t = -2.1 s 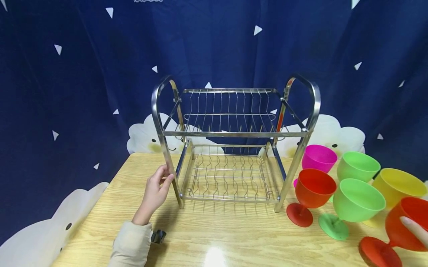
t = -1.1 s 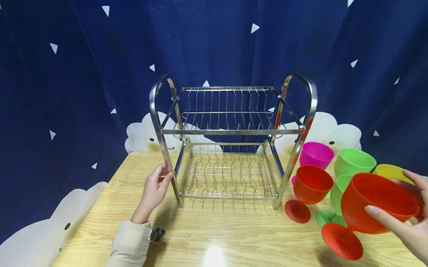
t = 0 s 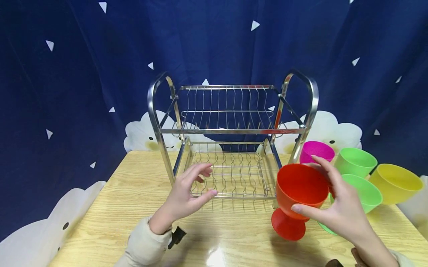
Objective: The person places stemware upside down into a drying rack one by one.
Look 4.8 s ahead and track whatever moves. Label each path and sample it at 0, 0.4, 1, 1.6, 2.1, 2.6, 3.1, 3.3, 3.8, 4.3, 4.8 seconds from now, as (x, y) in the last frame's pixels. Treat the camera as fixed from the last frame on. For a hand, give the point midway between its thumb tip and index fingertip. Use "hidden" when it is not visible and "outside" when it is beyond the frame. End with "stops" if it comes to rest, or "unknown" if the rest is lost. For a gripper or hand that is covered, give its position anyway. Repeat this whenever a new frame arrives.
red plastic goblet: (300, 197) (288, 195) (279, 192) (266, 187) (252, 167) (247, 167) (250, 179) (252, 178) (271, 175) (275, 177) (276, 178)
left hand: (217, 177) (257, 182) (273, 184) (263, 176) (238, 157) (232, 156) (231, 172) (230, 176) (246, 181) (253, 185) (245, 184)
right hand: (303, 181) (291, 181) (283, 179) (294, 183) (295, 191) (287, 196) (303, 195) (309, 188) (285, 180) stops

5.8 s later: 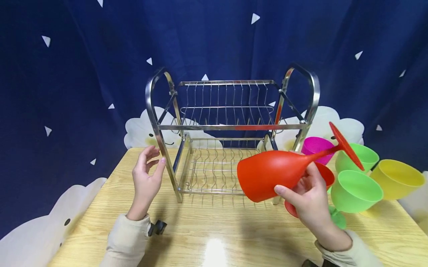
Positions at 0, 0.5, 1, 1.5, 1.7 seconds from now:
red plastic goblet: (277, 173) (291, 139) (272, 79) (221, 62) hidden
right hand: (283, 170) (296, 136) (275, 76) (224, 56) unknown

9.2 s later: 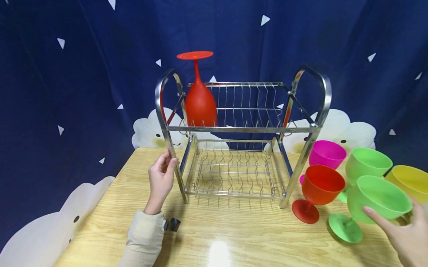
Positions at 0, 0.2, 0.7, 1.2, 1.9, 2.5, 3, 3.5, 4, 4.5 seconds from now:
green plastic goblet: (372, 204) (376, 205) (364, 205) (343, 201) (304, 198) (270, 205) (261, 206) (257, 203) (244, 185) (248, 173)
left hand: (177, 156) (177, 157) (178, 156) (177, 156) (173, 162) (233, 183) (257, 199) (250, 195) (222, 177) (221, 177)
right hand: (378, 200) (383, 200) (372, 199) (351, 196) (309, 193) (270, 199) (258, 202) (266, 197) (305, 184) (285, 182)

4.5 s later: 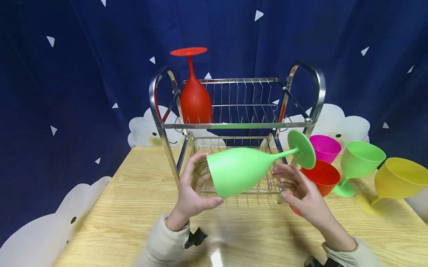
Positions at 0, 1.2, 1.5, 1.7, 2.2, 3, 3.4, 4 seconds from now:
green plastic goblet: (244, 170) (266, 180) (267, 183) (270, 182) (278, 175) (285, 136) (277, 96) hidden
left hand: (217, 174) (238, 191) (220, 183) (202, 174) (166, 157) (173, 157) (173, 157) unknown
right hand: (281, 178) (277, 174) (277, 177) (279, 177) (288, 168) (296, 124) (287, 87) unknown

